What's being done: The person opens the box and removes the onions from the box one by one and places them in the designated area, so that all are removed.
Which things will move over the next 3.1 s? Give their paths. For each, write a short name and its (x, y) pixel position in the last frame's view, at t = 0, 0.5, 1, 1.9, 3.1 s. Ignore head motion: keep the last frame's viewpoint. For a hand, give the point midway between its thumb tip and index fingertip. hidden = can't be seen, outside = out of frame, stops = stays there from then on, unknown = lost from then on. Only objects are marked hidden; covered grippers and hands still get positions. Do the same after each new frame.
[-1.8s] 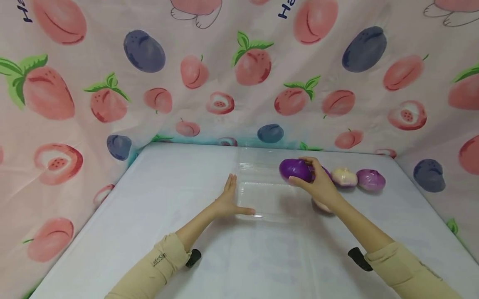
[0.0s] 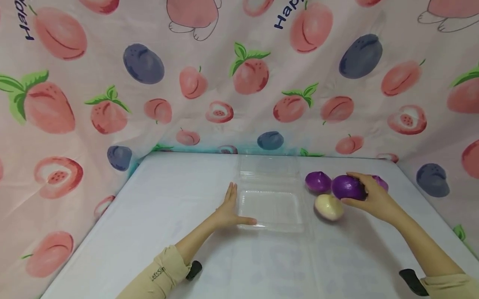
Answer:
dark purple onion: (348, 189) (355, 196) (360, 201) (356, 204) (356, 204)
right hand: (346, 187) (353, 193) (357, 200) (352, 202) (352, 202)

